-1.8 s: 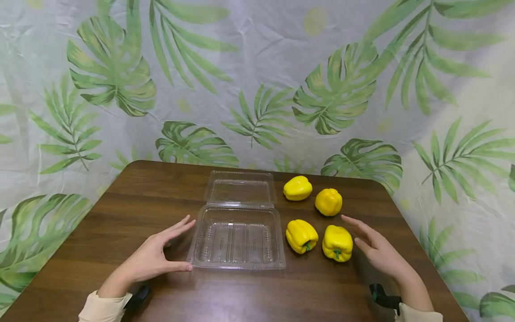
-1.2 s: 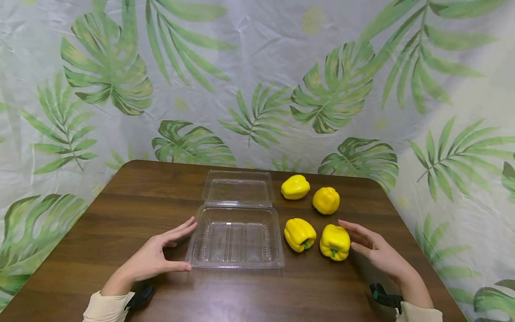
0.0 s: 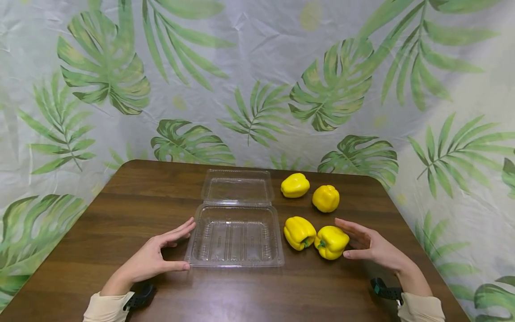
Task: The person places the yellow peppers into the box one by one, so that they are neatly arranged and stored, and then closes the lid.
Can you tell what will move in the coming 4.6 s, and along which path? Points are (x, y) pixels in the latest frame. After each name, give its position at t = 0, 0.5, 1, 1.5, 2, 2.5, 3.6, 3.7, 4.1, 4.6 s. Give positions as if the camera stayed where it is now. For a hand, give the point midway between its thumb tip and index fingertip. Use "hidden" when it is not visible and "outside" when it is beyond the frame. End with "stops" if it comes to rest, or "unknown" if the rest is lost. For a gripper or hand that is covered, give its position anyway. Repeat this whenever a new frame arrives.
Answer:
yellow bell pepper: (332, 242) (332, 244) (333, 244) (338, 242) (338, 232) (332, 221) (304, 204) (301, 204) (291, 204) (278, 205)
right hand: (342, 234) (337, 236) (337, 237) (342, 236) (343, 228) (338, 217) (309, 199) (307, 200) (295, 200) (281, 202)

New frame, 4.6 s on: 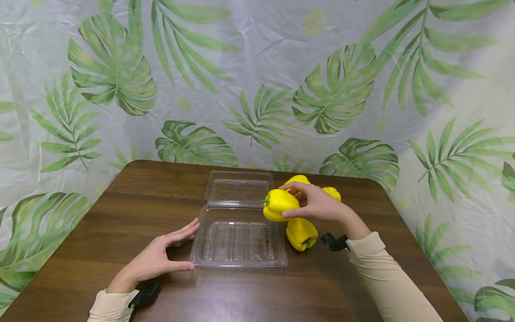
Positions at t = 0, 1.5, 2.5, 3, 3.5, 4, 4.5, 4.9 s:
yellow bell pepper: (281, 206) (247, 217) (234, 225) (229, 226) (227, 227) (224, 225) (223, 226) (228, 226)
right hand: (284, 202) (248, 213) (235, 221) (231, 222) (227, 222) (225, 220) (226, 220) (230, 221)

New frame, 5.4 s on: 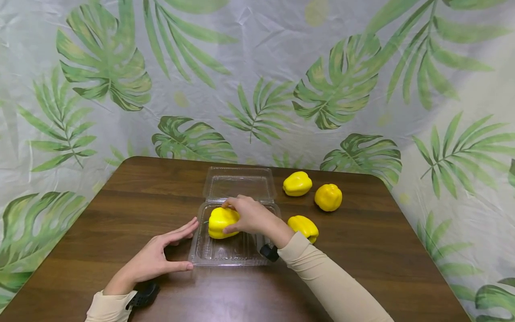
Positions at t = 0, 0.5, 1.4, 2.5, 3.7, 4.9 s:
right hand: (227, 218) (227, 218) (267, 216) (294, 223) (303, 226) (316, 231)

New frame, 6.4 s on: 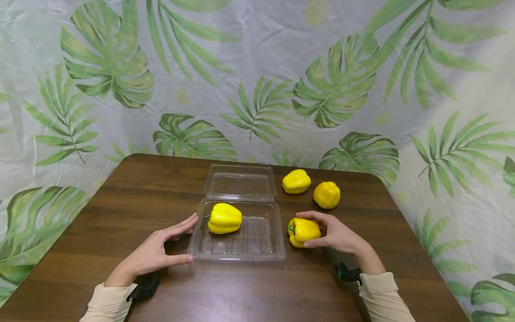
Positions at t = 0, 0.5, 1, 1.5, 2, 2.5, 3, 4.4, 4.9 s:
yellow bell pepper: (304, 233) (304, 232) (304, 232) (308, 226) (304, 216) (295, 209) (287, 206) (272, 208) (265, 209)
right hand: (303, 228) (303, 227) (303, 228) (307, 222) (303, 212) (294, 206) (285, 204) (268, 206) (261, 207)

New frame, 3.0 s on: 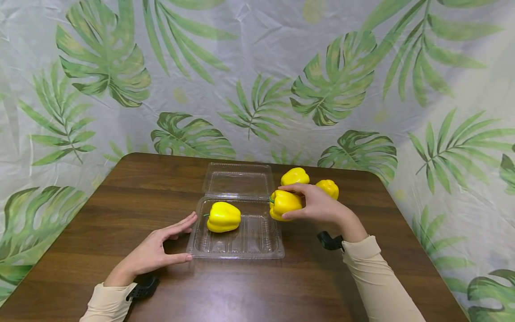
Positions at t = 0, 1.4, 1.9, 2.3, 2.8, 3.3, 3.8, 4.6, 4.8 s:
yellow bell pepper: (286, 205) (270, 206) (263, 207) (260, 210) (254, 211) (254, 212) (257, 214) (255, 218) (256, 219)
right hand: (283, 202) (267, 204) (260, 206) (256, 207) (250, 209) (250, 210) (253, 212) (252, 216) (252, 216)

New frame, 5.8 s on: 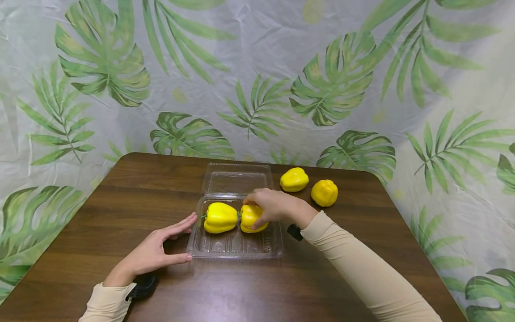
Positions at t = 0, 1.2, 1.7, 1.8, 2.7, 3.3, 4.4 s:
right hand: (252, 216) (250, 216) (252, 211) (254, 207) (303, 179) (318, 178) (323, 187)

